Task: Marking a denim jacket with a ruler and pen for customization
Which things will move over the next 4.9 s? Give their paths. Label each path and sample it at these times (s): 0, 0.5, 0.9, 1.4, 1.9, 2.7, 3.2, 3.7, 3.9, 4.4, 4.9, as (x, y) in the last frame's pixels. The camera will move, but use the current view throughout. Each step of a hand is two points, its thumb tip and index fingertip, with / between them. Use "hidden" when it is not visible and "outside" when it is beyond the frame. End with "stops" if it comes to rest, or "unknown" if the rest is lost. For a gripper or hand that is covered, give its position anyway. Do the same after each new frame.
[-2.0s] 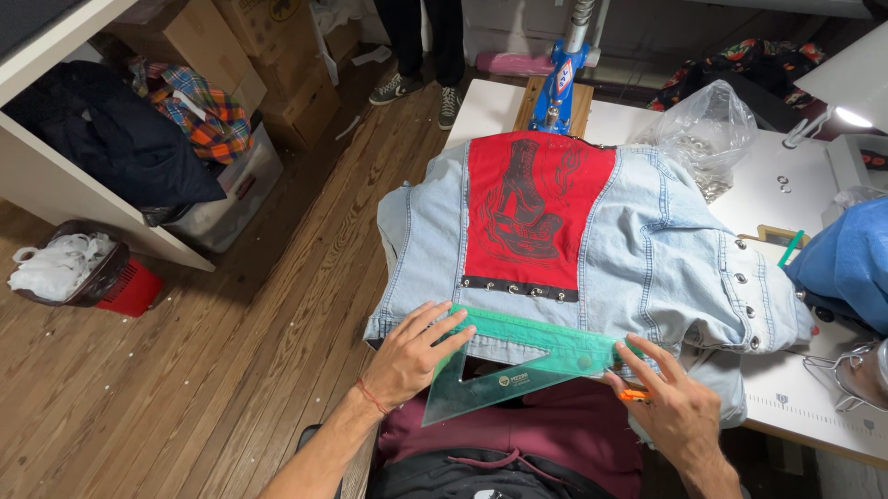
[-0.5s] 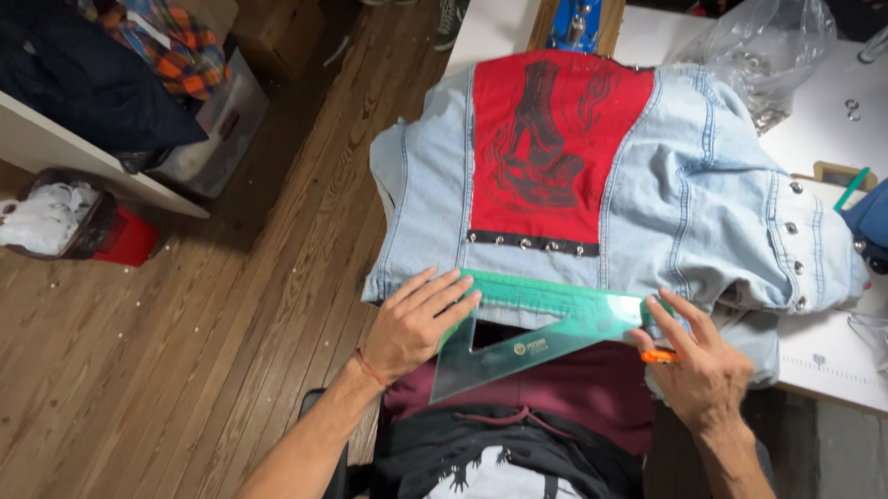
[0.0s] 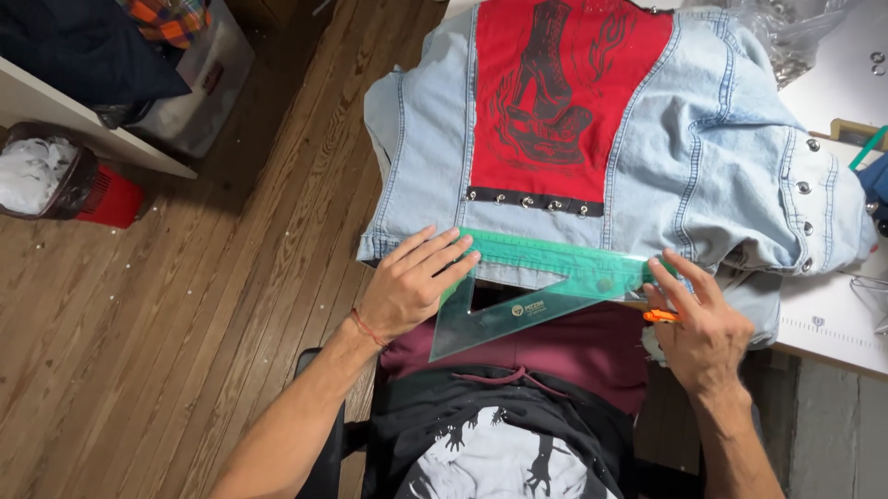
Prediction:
orange and tan pen: (663, 316) (658, 311) (660, 314) (684, 324) (676, 332) stops
left hand: (444, 259)/(478, 254) (442, 264)/(473, 262) (459, 270)/(473, 268) (461, 268)/(477, 266) (463, 264)/(476, 264) (468, 261)/(477, 260) (468, 259)/(478, 259) (466, 258)/(477, 259) (467, 257)/(477, 258) (464, 260)/(474, 257) (458, 258)/(471, 255)
right hand: (654, 281)/(652, 261) (671, 284)/(650, 259) (679, 288)/(653, 259) (692, 292)/(663, 269) (700, 293)/(656, 275) (687, 290)/(654, 276) (694, 287)/(654, 278) (694, 290)/(651, 281) (692, 288)/(653, 280) (702, 288)/(654, 281) (684, 286)/(653, 278)

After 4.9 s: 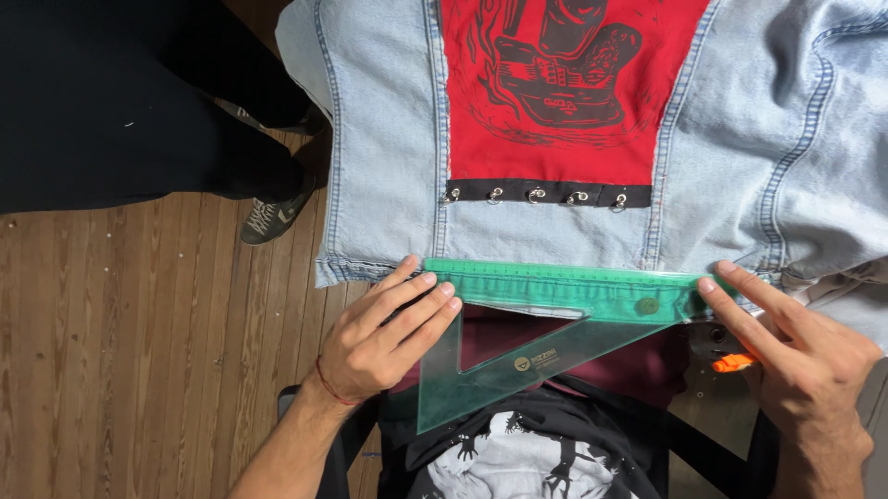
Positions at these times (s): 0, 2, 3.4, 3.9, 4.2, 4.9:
orange and tan pen: (737, 362) (865, 357) (763, 304) (744, 299) (737, 292) (733, 287)
right hand: (754, 296)/(709, 283) outside/(846, 352) (684, 287)/(718, 296) (665, 283)/(695, 291) (659, 278)/(691, 289) (656, 276)/(686, 287)

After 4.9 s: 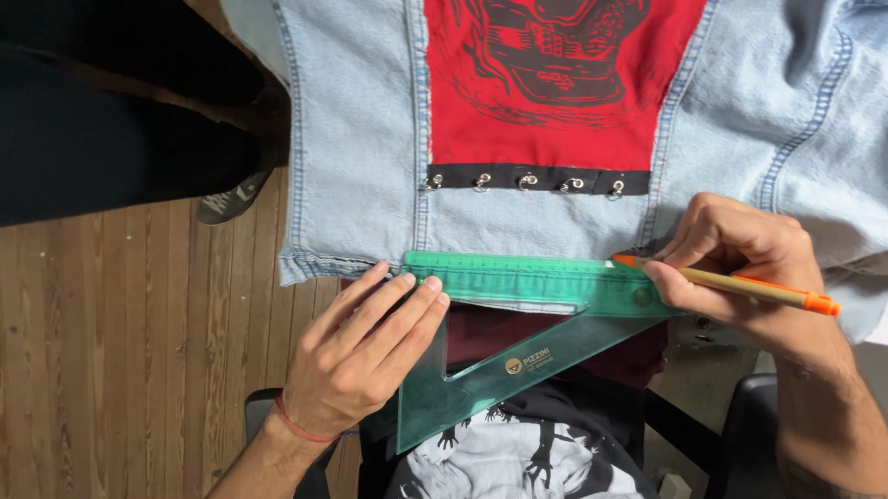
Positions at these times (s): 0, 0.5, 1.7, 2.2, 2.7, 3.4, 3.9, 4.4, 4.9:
green triangular ruler: (531, 288) (534, 288) (532, 290) (533, 293) (534, 292) (545, 312) (532, 293) stops
orange and tan pen: (726, 283) (728, 274) (755, 278) (754, 285) (748, 281) (727, 371) (711, 332) (710, 341) (719, 340)
left hand: (424, 306)/(443, 297) (421, 306)/(444, 298) (424, 310)/(442, 302) (428, 320)/(450, 303) (426, 317)/(447, 302) (430, 338)/(449, 333) (432, 302)/(450, 302) (438, 300)/(442, 307) (438, 296)/(445, 304)
right hand: (645, 269)/(676, 281) (650, 264)/(682, 278) (668, 257)/(704, 273) (682, 266)/(716, 279) (677, 260)/(716, 273) (629, 367)/(646, 292) (668, 299)/(653, 279) (655, 308)/(651, 290) (651, 339)/(654, 288)

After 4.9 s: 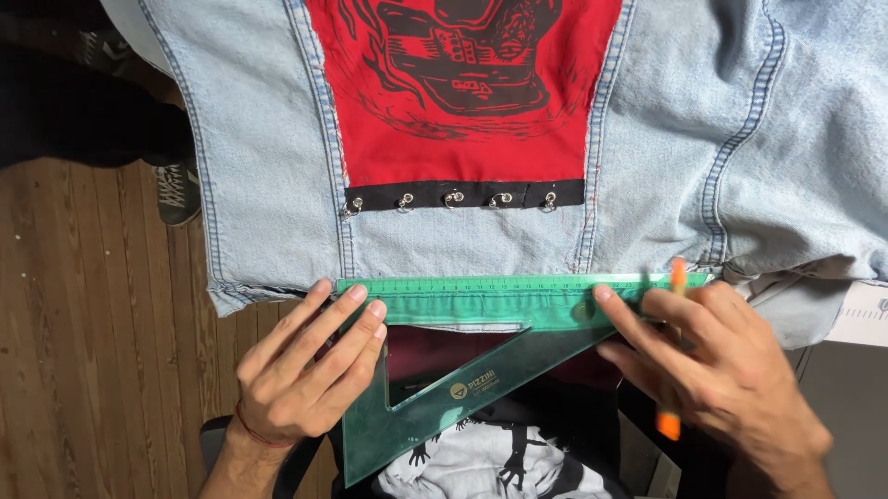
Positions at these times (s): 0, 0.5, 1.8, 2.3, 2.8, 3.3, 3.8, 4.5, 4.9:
orange and tan pen: (673, 347) (694, 250) (676, 285) (675, 286) (674, 284) (674, 287) (677, 286) (677, 285) (706, 267)
left hand: (371, 322)/(382, 328) (369, 325)/(384, 325) (381, 338)/(383, 346) (379, 340)/(386, 343) (378, 340)/(387, 342) (374, 340)/(387, 342) (376, 340)/(385, 342) (372, 344)/(384, 342) (369, 347)/(383, 346)
right hand: (608, 345)/(606, 295) (605, 250)/(625, 236) (579, 278)/(626, 290) (581, 281)/(625, 290) (580, 274)/(624, 288) (581, 276)/(624, 289) (583, 276)/(630, 291) (584, 277)/(626, 289) (610, 263)/(642, 267)

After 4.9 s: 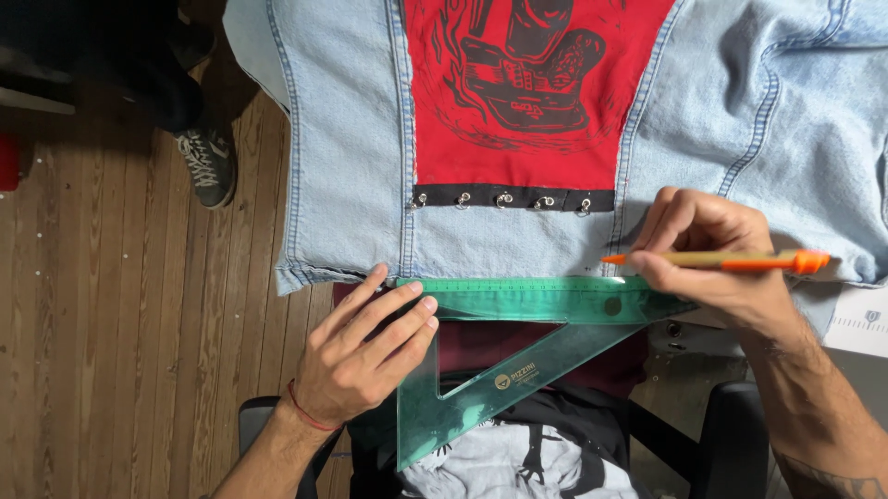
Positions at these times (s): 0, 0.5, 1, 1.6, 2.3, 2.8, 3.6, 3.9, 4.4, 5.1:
green triangular ruler: (518, 305) (496, 313) (468, 313) (474, 310) (477, 310) (483, 310) (488, 311) (490, 312) (501, 314) (513, 301)
orange and tan pen: (716, 261) (500, 266) (509, 268) (514, 267) (509, 268) (511, 265) (509, 268) (509, 269) (675, 271) (680, 345)
left hand: (423, 321)/(433, 324) (413, 330)/(420, 326) (403, 325)/(408, 341) (406, 325)/(411, 339) (405, 325)/(409, 340) (403, 327)/(411, 336) (407, 327)/(412, 335) (407, 325)/(412, 336) (415, 332)/(415, 336) (414, 317)/(424, 315)
right hand: (633, 259)/(661, 262) (435, 273)/(465, 272) (451, 265)/(475, 266) (455, 262)/(480, 264) (449, 264)/(477, 264) (457, 260)/(480, 259) (453, 264)/(481, 263) (456, 266)/(477, 267) (602, 224)/(621, 212) (611, 330)/(641, 274)

